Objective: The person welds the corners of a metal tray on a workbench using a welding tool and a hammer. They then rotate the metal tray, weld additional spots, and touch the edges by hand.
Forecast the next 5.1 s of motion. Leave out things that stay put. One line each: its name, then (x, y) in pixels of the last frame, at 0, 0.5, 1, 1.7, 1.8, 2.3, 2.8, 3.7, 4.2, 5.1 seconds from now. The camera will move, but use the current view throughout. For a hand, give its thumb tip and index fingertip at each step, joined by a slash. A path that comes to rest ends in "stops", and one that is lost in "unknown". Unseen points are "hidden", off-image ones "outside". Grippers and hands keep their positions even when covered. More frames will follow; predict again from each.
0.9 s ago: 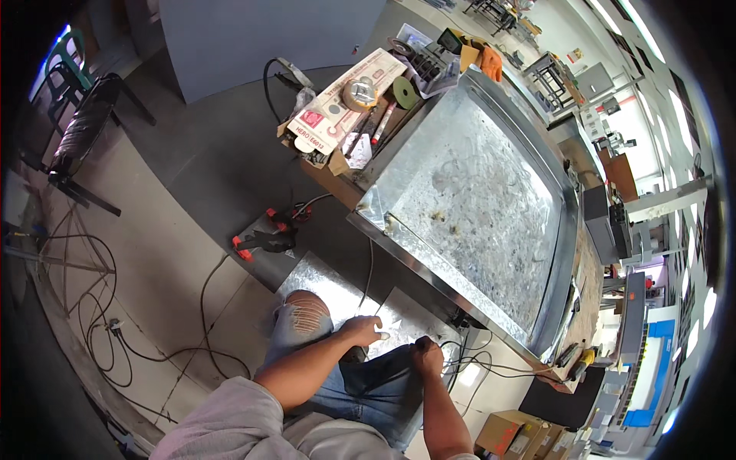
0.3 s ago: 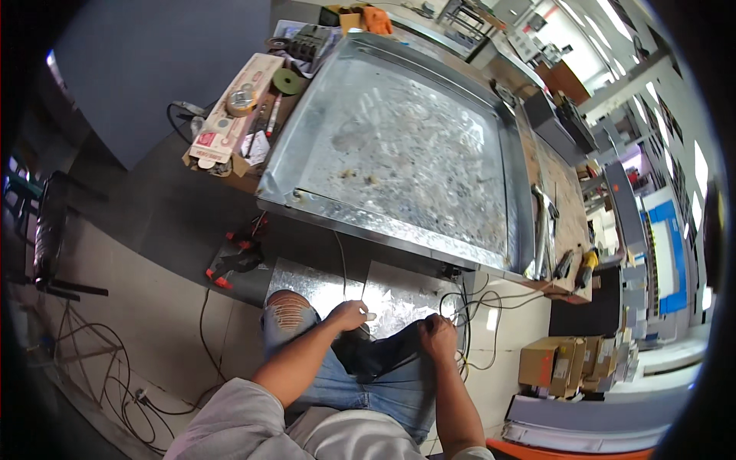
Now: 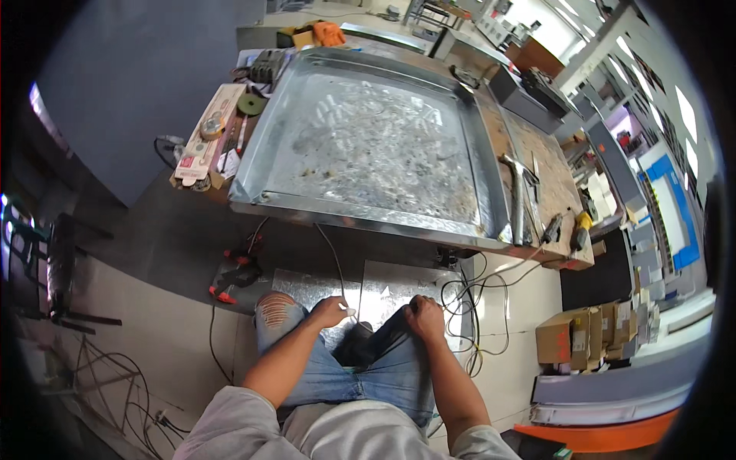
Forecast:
large shallow metal tray: (374, 147) (374, 147) (380, 142) (380, 140) (382, 137) (382, 134) (377, 135) stops
left hand: (355, 313)/(345, 308) (342, 311)/(346, 300) (390, 215)/(373, 207) (395, 211)/(374, 214) (392, 205)/(372, 208) (385, 200)/(350, 195) (366, 210)/(351, 197) (371, 209)/(348, 200) (352, 189)/(338, 184) (190, 195)/(181, 177)
right hand: (407, 309)/(415, 305) (397, 304)/(404, 302) (395, 302)/(402, 299) (393, 301)/(400, 298) (395, 300)/(401, 298) (397, 300)/(404, 298) stops

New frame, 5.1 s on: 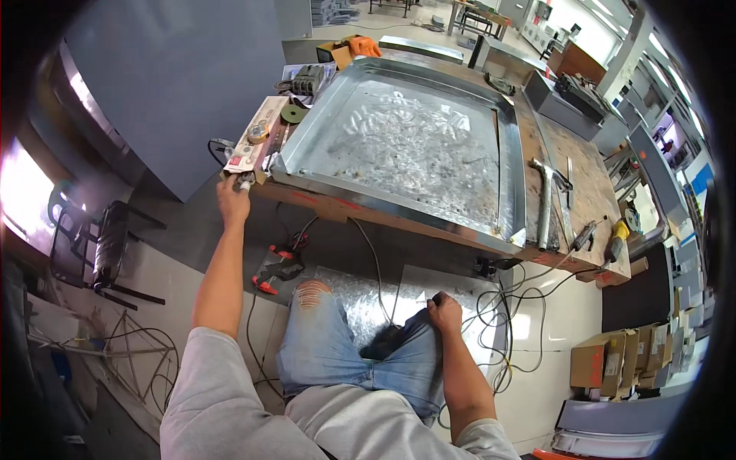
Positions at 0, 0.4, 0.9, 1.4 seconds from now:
left hand: (242, 188)/(235, 172) (238, 183)/(237, 177) (235, 188)/(233, 185) (195, 244)/(192, 241)

